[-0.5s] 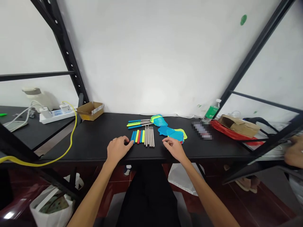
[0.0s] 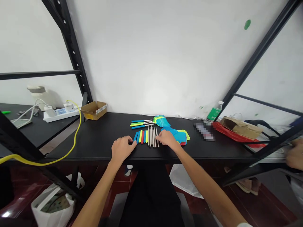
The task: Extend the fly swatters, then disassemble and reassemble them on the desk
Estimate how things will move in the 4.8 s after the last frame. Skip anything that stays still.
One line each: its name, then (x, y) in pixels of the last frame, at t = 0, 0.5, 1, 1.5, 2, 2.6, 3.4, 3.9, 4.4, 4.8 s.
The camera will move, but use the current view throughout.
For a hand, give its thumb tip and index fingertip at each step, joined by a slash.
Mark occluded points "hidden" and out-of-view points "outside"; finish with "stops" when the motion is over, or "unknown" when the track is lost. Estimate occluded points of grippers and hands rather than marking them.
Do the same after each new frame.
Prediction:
blue handle grip: (135, 137) (134, 135) (143, 141) (145, 144) (148, 145) (145, 143) (139, 137) stops
metal telescopic rod: (157, 137) (170, 137) (171, 140) (171, 140) (172, 140) (168, 138) (161, 137) stops
left hand: (135, 141)/(131, 143) (132, 140)/(130, 143) (138, 143)/(138, 141) (141, 144)/(141, 143) (144, 145)/(145, 145) (142, 146)/(141, 143) (133, 136)/(134, 135) stops
right hand: (158, 138)/(160, 142) (167, 138)/(167, 140) (175, 136)/(169, 138) (175, 136)/(168, 139) (174, 136)/(168, 139) (177, 134)/(171, 135) (175, 135)/(171, 135) (175, 135)/(171, 137) (174, 135)/(171, 140) (175, 135)/(173, 144)

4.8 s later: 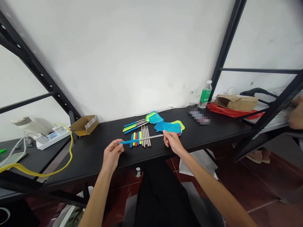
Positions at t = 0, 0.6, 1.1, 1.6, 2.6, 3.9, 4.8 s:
blue handle grip: (128, 142) (133, 143) (134, 143) (134, 144) (135, 145) (131, 144) (131, 146)
left hand: (122, 145)/(122, 141) (125, 145)/(126, 143) (126, 145)/(127, 144) (128, 145)/(128, 145) (129, 146)/(130, 147) (128, 146)/(128, 143) (125, 143)/(128, 144)
right hand: (164, 131)/(165, 140) (163, 131)/(165, 143) (162, 132)/(164, 142) (160, 135)/(159, 141) (159, 138)/(158, 141) (158, 140)/(156, 138) (159, 139)/(157, 137)

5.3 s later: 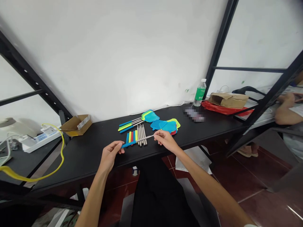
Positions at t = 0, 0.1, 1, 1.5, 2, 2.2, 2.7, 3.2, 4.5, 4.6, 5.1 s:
blue handle grip: (128, 144) (129, 145) (121, 147) stops
metal telescopic rod: (146, 138) (146, 138) (141, 138) stops
blue mesh swatter head: (159, 125) (159, 125) (159, 125) (158, 125) (160, 123) (162, 123) (162, 119) (163, 130) stops
right hand: (155, 136)/(154, 137) (155, 136)/(155, 138) (156, 133)/(155, 131) (154, 129)/(159, 118) (157, 130)/(161, 119) (161, 131)/(163, 119) (161, 125)/(165, 118) (161, 133)/(163, 130) (161, 133)/(163, 131) stops

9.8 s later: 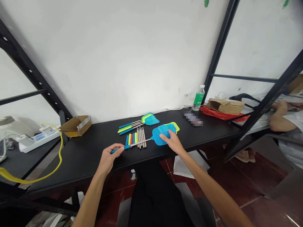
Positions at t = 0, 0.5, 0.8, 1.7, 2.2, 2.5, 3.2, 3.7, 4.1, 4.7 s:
left hand: (123, 148)/(124, 148) (123, 148)/(124, 147) (123, 148)/(123, 147) (118, 145)/(121, 145) (119, 147)/(120, 145) (117, 147)/(119, 144) (107, 147)/(118, 144) (107, 146)/(117, 143) (110, 145)/(114, 142) (108, 145)/(112, 143)

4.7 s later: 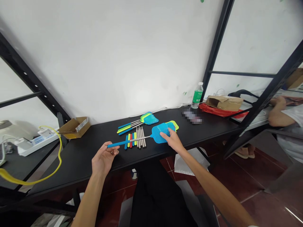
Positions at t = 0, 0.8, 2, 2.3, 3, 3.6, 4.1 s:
blue handle grip: (117, 144) (118, 142) (120, 143) (120, 143) (121, 145) (122, 144) (124, 144)
left hand: (107, 146)/(111, 144) (109, 144)/(113, 144) (112, 143)/(112, 152) (112, 143)/(113, 151) (112, 144)/(112, 156) (116, 145)/(117, 153) (117, 145)/(119, 152)

